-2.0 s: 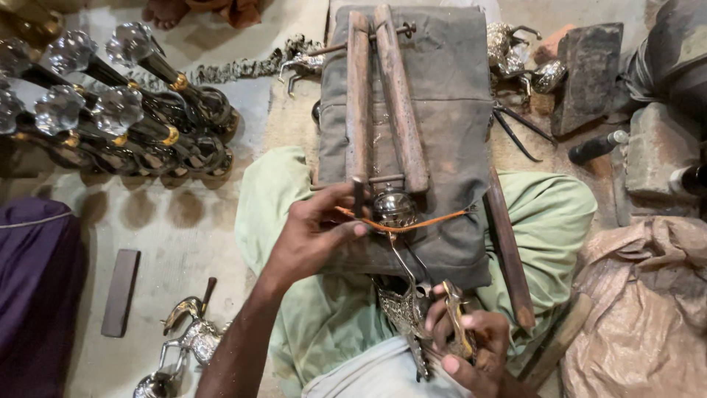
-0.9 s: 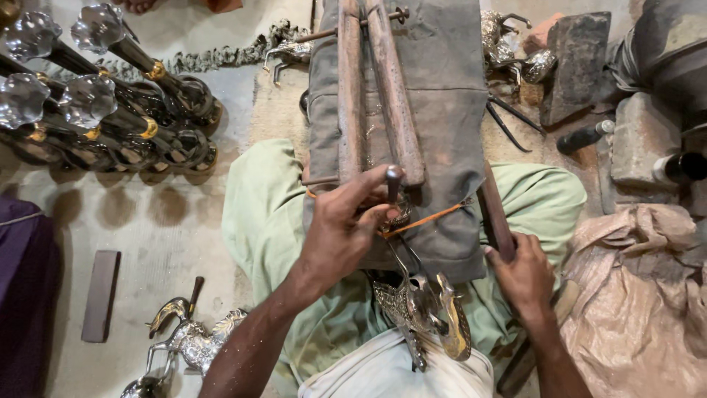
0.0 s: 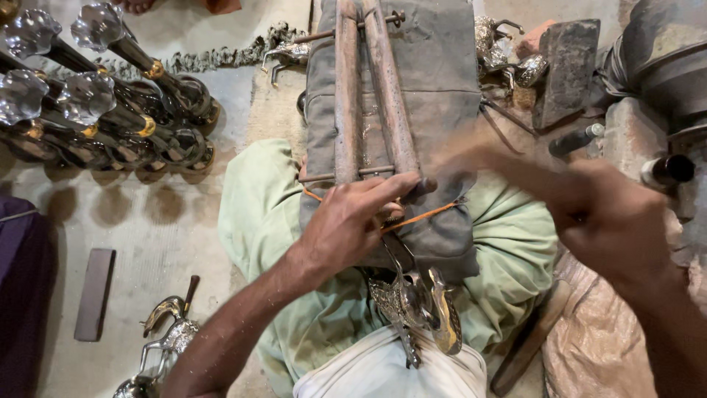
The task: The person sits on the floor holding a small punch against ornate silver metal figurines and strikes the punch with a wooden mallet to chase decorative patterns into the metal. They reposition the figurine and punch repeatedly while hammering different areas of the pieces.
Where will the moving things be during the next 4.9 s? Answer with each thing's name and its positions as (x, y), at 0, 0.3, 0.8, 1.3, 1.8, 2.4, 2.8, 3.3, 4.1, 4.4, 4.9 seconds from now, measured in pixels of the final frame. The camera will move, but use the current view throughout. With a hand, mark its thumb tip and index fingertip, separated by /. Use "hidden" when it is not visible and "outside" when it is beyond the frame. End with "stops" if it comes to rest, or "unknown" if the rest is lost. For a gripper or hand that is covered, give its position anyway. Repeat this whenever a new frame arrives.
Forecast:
wooden mallet stick: (536, 180) (536, 201) (539, 203) (544, 129) (536, 112) (551, 165) (569, 103) (479, 121) (451, 121) (445, 116) (451, 127)
small metal punch: (415, 191) (413, 187) (419, 196) (386, 189) (383, 192) (388, 175) (397, 187) (358, 198) (351, 199) (347, 199) (346, 202)
left hand: (386, 213)/(416, 176) (387, 207)/(427, 172) (402, 214)/(441, 182) (368, 212)/(384, 175) (375, 205)/(377, 180) (373, 194)/(396, 156) (361, 206)/(392, 169) (372, 203)/(365, 184) (369, 209)/(350, 187) (363, 208)/(348, 188) (360, 211)/(346, 189)
right hand: (557, 195)/(569, 173) (545, 212)/(557, 192) (549, 202)/(571, 186) (556, 158)/(556, 113) (544, 145)/(548, 93) (563, 166)/(574, 142) (544, 134)/(567, 95) (519, 122)/(506, 80) (496, 109)/(488, 81) (490, 124)/(479, 78) (497, 128)/(492, 93)

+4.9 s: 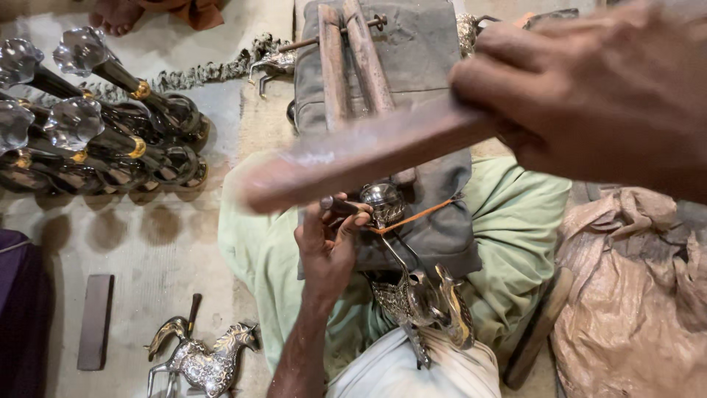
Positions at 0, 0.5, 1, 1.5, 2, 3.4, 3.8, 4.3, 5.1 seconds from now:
wooden mallet stick: (442, 124) (470, 168) (498, 162) (498, 156) (507, 162) (625, 96) (499, 155) (462, 114) (450, 136)
small metal punch: (344, 207) (349, 222) (358, 205) (365, 199) (365, 204) (386, 191) (354, 195) (345, 213) (347, 227)
left hand: (359, 214)/(343, 194) (344, 227)/(346, 210) (355, 211)/(367, 195) (361, 210)/(368, 184) (350, 215)/(368, 193) (348, 213)/(385, 173) (360, 209)/(354, 178) (356, 219)/(342, 202) (351, 232)/(344, 217)
right hand: (487, 121)/(480, 88) (502, 162)/(492, 135) (546, 149)/(545, 127) (537, 159)/(531, 136) (543, 165)/(538, 136) (546, 157)/(556, 142) (527, 161)/(523, 131) (486, 110)/(478, 71) (490, 121)/(475, 91)

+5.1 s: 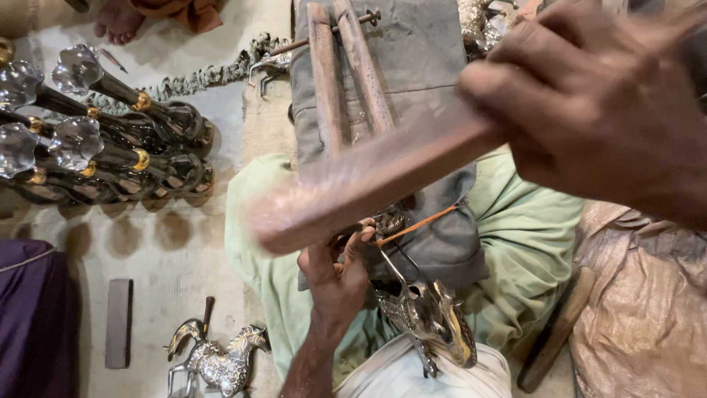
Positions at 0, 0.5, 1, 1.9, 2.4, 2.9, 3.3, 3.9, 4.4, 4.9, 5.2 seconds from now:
wooden mallet stick: (453, 138) (485, 181) (462, 151) (479, 155) (484, 171) (483, 198) (510, 181) (564, 168) (591, 131) (528, 181) (562, 159)
small metal punch: (352, 230) (351, 230) (349, 230) hidden hidden hidden (390, 203) (409, 199) (383, 200) (387, 204) (393, 202)
left hand: (357, 235)/(349, 220) (350, 245)/(349, 220) (358, 229)/(345, 214) (350, 234)/(336, 217) (343, 247)/(334, 229) (342, 244)/(338, 231) (362, 219)/(394, 176) (380, 223)/(409, 182) (357, 227)/(380, 180) (359, 229)/(386, 182) (356, 232)/(388, 184)
right hand: (497, 120)/(479, 90) (528, 169)/(501, 141) (513, 146)/(511, 118) (507, 149)/(499, 125) (514, 172)/(511, 136) (526, 197)/(535, 159) (507, 214)/(528, 180) (538, 221)/(560, 188) (536, 207)/(557, 168) (557, 208)/(577, 159) (551, 213)/(577, 166)

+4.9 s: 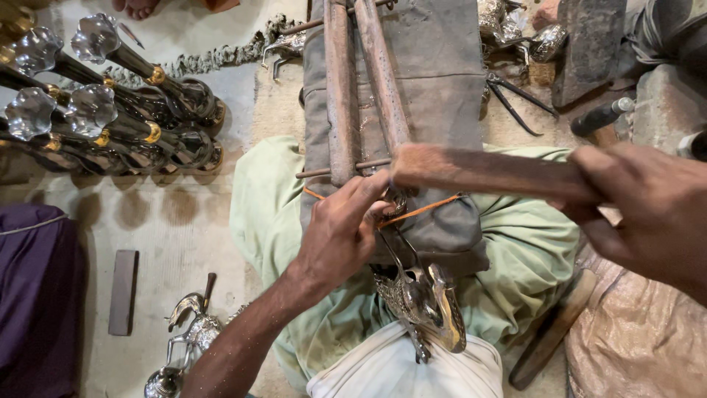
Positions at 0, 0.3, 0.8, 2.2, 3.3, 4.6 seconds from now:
wooden mallet stick: (536, 178) (571, 158) (536, 187) (534, 164) (525, 164) (537, 167)
small metal punch: (391, 191) (398, 191) (394, 192) (424, 167) (412, 174) (424, 175)
left hand: (362, 216)/(392, 170) (359, 218)/(393, 171) (360, 213)/(397, 171) (397, 193)/(427, 148) (382, 201)/(410, 156) (398, 197)/(431, 158)
right hand: (562, 207)/(587, 158) (557, 212)/(587, 165) (557, 216)/(593, 175) (533, 186)/(553, 164) (535, 173)/(555, 174) (529, 187)/(552, 172)

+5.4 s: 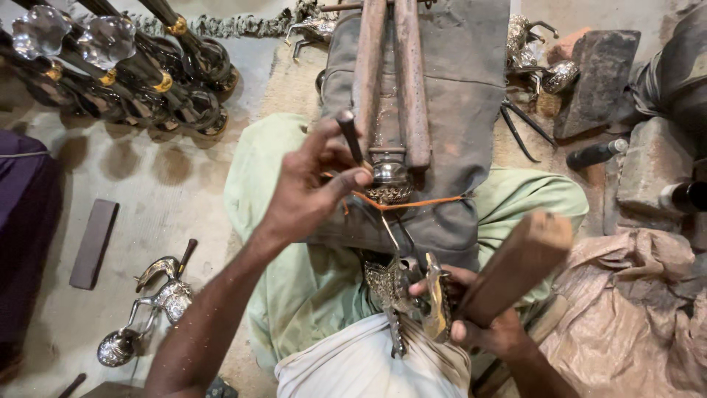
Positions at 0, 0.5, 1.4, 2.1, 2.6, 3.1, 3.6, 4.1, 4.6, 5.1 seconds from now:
wooden mallet stick: (506, 276) (541, 195) (440, 277) (448, 217) (521, 133) (546, 141) (521, 136) (550, 155) (540, 171) (551, 171)
small metal punch: (352, 139) (400, 178) (386, 109) (376, 165) (375, 173) (374, 174) (376, 177) (378, 180) (390, 177) (403, 174)
silver horse figurine on a ball: (402, 279) (404, 280) (392, 286) (375, 282) stops
left hand: (365, 175)/(357, 132) (375, 190)/(398, 160) (405, 134)/(391, 101) (375, 185)/(383, 154) (363, 183)/(373, 165) (373, 186)/(379, 162) (372, 189)/(379, 166) (376, 191)/(384, 171) (381, 190)/(391, 172) (386, 185)/(412, 161)
right hand: (453, 327)/(439, 270) (517, 230)/(557, 199) (405, 348)/(411, 309) (433, 275)/(449, 237) (548, 157)/(563, 114) (557, 138)/(570, 102) (558, 148)/(557, 102) (564, 163)/(560, 116) (574, 185)/(558, 136) (578, 196)/(575, 146)

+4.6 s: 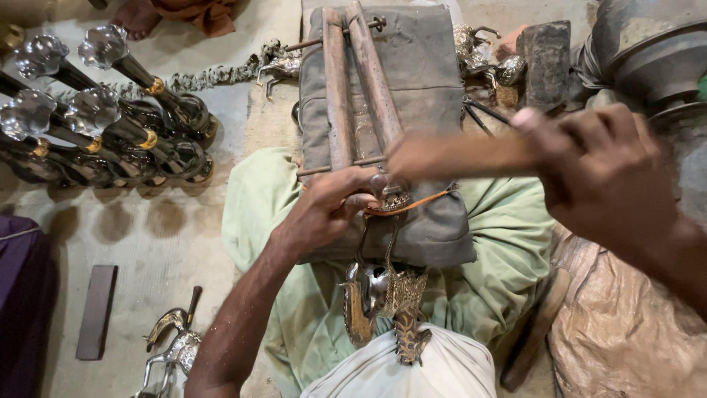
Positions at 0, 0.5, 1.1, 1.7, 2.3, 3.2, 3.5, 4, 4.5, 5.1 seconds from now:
wooden mallet stick: (514, 155) (523, 153) (520, 154) (531, 171) (525, 182) (537, 179) (525, 180) (593, 135) (529, 181) (556, 170)
small metal punch: (378, 187) (390, 182) (392, 177) (396, 177) (399, 179) (418, 175) (416, 175) (415, 177) (414, 179) (419, 184)
left hand: (372, 201)/(378, 182) (376, 195)/(395, 168) (363, 204)/(388, 161) (363, 203)/(396, 162) (364, 201)/(404, 165) (388, 196)/(427, 160) (391, 195)/(425, 159) (388, 199)/(413, 162) (374, 203)/(411, 162) (378, 206)/(417, 168)
right hand: (547, 161)/(521, 120) (552, 170)/(538, 126) (534, 186)/(545, 135) (551, 192)/(554, 144) (552, 201)/(558, 162) (553, 197)/(570, 173) (545, 193)/(557, 171) (522, 179)/(541, 167) (531, 193)/(542, 174) (526, 192)/(545, 181)

